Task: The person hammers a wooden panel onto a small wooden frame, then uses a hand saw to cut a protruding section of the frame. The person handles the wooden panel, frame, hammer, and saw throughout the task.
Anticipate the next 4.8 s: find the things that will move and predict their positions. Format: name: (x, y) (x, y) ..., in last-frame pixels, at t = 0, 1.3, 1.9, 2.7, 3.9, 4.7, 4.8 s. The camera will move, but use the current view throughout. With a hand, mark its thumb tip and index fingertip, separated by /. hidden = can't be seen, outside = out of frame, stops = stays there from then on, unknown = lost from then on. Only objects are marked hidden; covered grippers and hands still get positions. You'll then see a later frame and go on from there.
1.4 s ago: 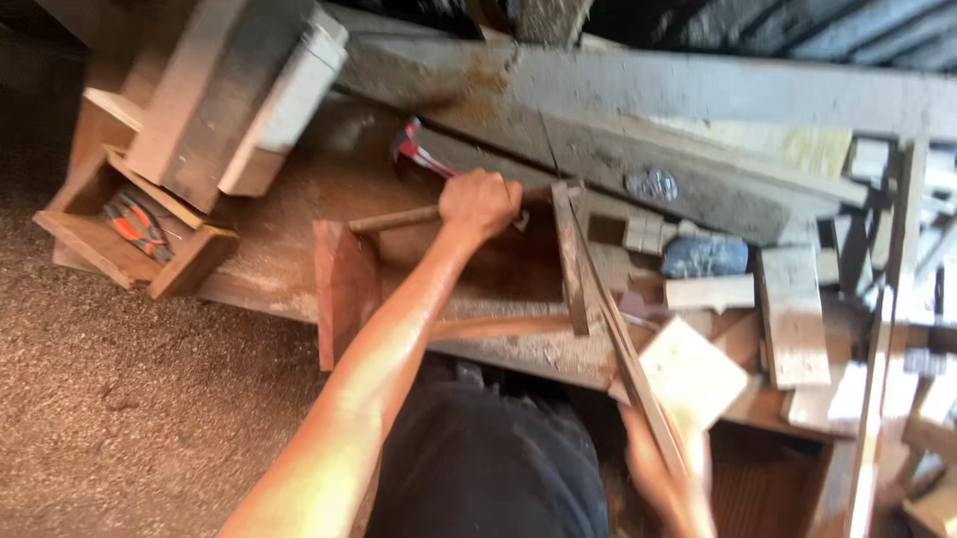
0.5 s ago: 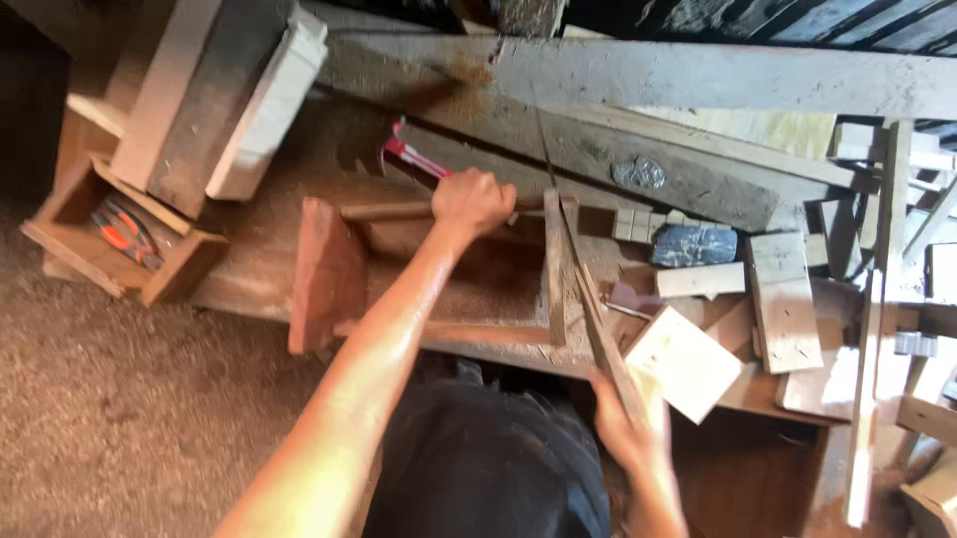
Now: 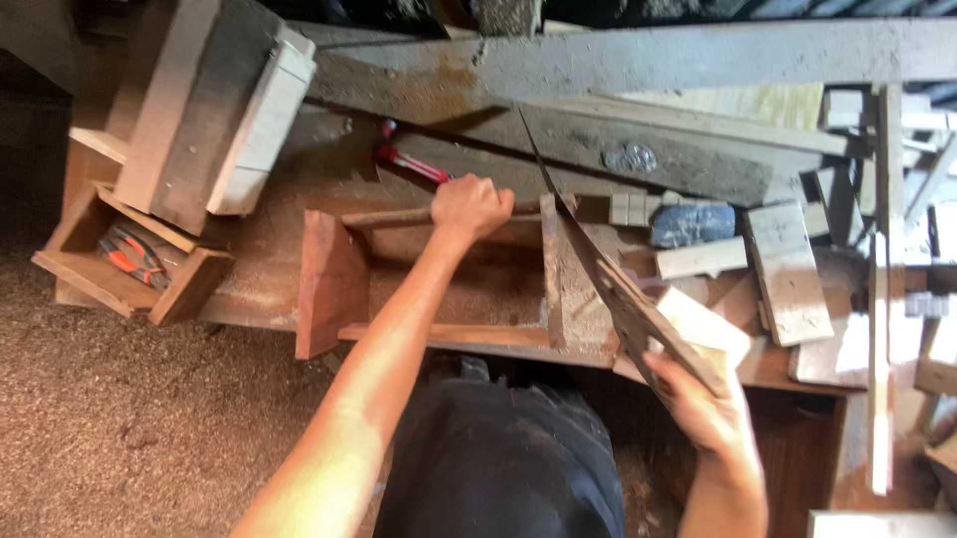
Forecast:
hand saw with wooden handle: (606, 272) (589, 265) (578, 261) (589, 275) (570, 296) (583, 285) (583, 283)
right hand: (655, 359)/(659, 348) (627, 346)/(626, 363) (608, 345)/(619, 352) (602, 352)/(607, 372) (571, 384)/(575, 399) (606, 375)/(608, 385) (611, 379)/(613, 378)

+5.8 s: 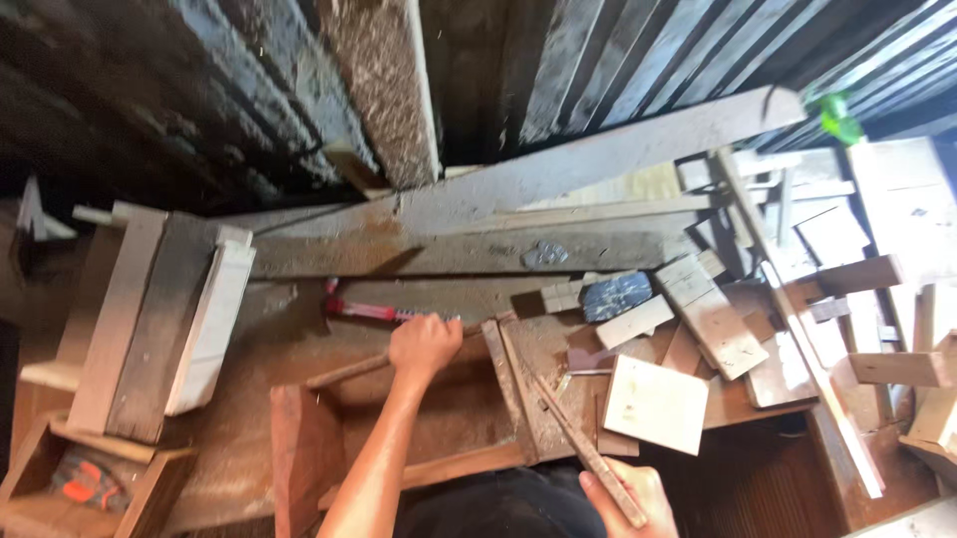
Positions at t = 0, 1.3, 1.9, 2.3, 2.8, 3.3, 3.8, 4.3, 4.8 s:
hand saw with wooden handle: (544, 389) (549, 406) (556, 404) (549, 402) (554, 408) (559, 360) (567, 306) (570, 322) (542, 365)
small wooden frame: (404, 424) (392, 430) (404, 427) (406, 425) (406, 425) (421, 417) (425, 398) (427, 386) (425, 389)
left hand: (449, 317)/(434, 336) (447, 327)/(432, 343) (456, 331)/(441, 346) (456, 332)/(442, 351) (461, 328)/(446, 344) (455, 322)/(442, 338) (464, 330)/(448, 347) (474, 339)/(456, 342) (466, 333)/(453, 353)
right hand: (584, 472)/(589, 483) (587, 491)/(596, 494) (594, 485)/(592, 479) (590, 496)/(585, 480) (591, 508)/(588, 511) (608, 447)/(610, 463) (584, 387)/(593, 398) (591, 405)/(587, 408) (574, 454)/(574, 453)

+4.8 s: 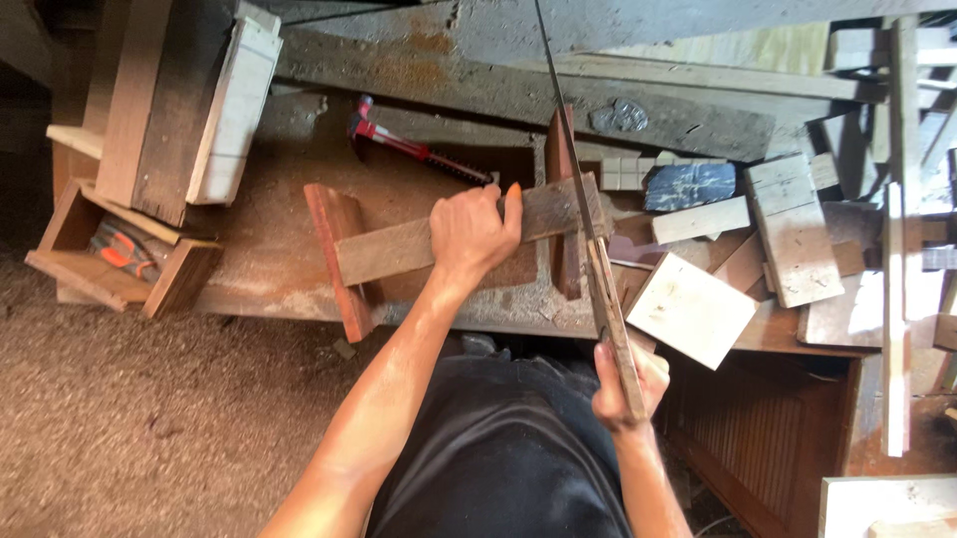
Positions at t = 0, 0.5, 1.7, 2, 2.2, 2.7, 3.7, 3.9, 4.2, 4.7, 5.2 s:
hand saw with wooden handle: (592, 247) (630, 239) (582, 257) (581, 251) (583, 252) (591, 257) (600, 260) (598, 234) (610, 279) (612, 271) (612, 220)
small wooden frame: (456, 242) (455, 229) (462, 226) (461, 222) (464, 223) (457, 220) (465, 211) (462, 214) (465, 222) (462, 226) (464, 215)
left hand: (515, 190)/(494, 211) (512, 159)/(494, 177) (528, 140)/(517, 147) (528, 141)/(518, 148) (529, 143)/(518, 155) (523, 151)/(513, 142) (527, 149)/(523, 139) (527, 152)/(519, 144) (527, 153)/(521, 147) (526, 152)/(518, 144) (536, 147)/(523, 187)
right hand: (600, 345)/(600, 344) (632, 345)/(630, 338) (586, 359)/(589, 373) (587, 363)/(590, 373) (584, 360)/(585, 363) (600, 370)/(598, 376) (597, 393)/(600, 402) (594, 360)/(594, 366) (620, 408)/(628, 395) (622, 392)/(620, 392) (628, 338)/(624, 348)

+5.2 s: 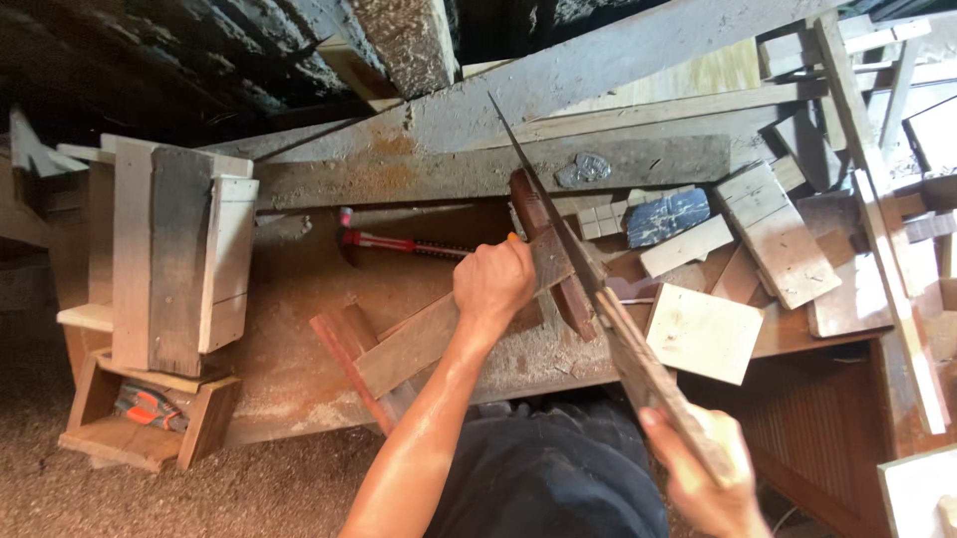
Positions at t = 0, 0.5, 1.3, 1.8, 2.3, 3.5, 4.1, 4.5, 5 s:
hand saw with wooden handle: (604, 299) (620, 330) (610, 294) (604, 295) (596, 271) (614, 318) (606, 289) (638, 328) (605, 291)
left hand: (517, 238)/(513, 273) (522, 240)/(516, 277) (519, 240)/(510, 255) (513, 229)/(510, 260) (514, 232)/(509, 267) (521, 220)/(516, 256) stops
right hand: (647, 416)/(646, 425) (656, 443)/(652, 430) (656, 417)/(663, 438) (655, 423)/(651, 407) (638, 379)/(639, 370) (661, 438)/(658, 427) (638, 404)/(632, 394) (678, 459)/(680, 433) (656, 407)/(653, 415)

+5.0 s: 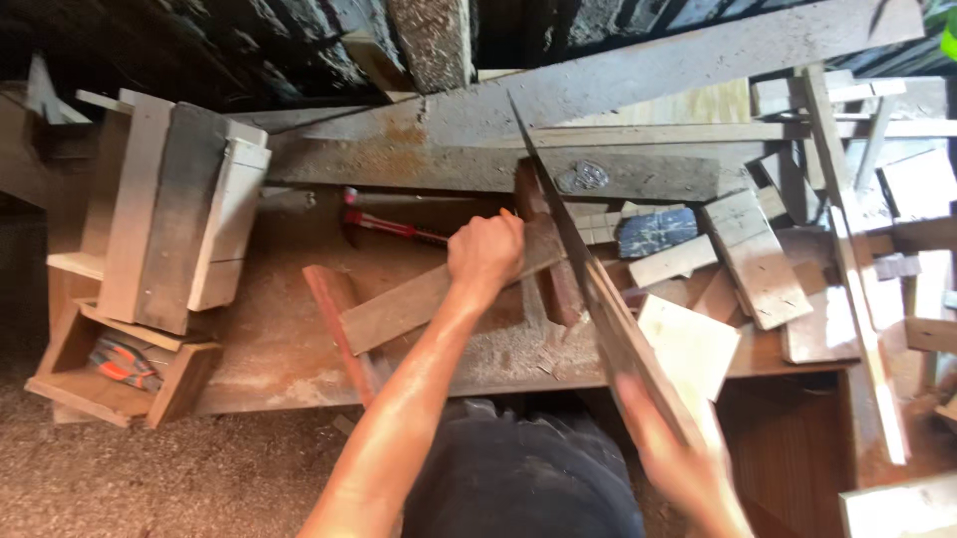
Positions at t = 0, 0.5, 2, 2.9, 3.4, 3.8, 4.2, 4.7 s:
hand saw with wooden handle: (594, 281) (583, 236) (599, 328) (602, 305) (583, 316) (603, 327) (607, 324) (606, 306)
right hand: (634, 394)/(630, 403) (612, 335)/(609, 346) (622, 459)/(629, 466) (624, 420)/(632, 439) (608, 430)/(615, 438) (631, 423)/(629, 402) (639, 433)/(637, 410) (630, 414)/(630, 406)

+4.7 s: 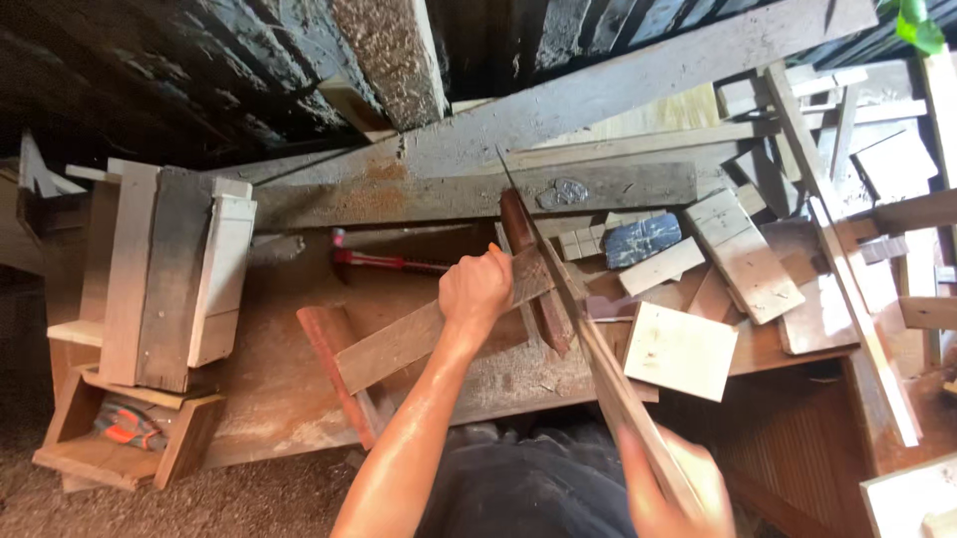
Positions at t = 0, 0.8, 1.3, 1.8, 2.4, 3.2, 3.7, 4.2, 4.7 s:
hand saw with wooden handle: (591, 332) (565, 298) (566, 283) (550, 265) (582, 290) (587, 318) (620, 369) (619, 348) (602, 339)
right hand: (625, 437)/(625, 429) (601, 409)/(599, 418) (606, 386)/(602, 392) (586, 367)/(589, 384) (629, 388)/(632, 370) (622, 410)/(626, 384) (670, 467)/(669, 433) (665, 452)/(667, 428) (650, 440)/(649, 418)

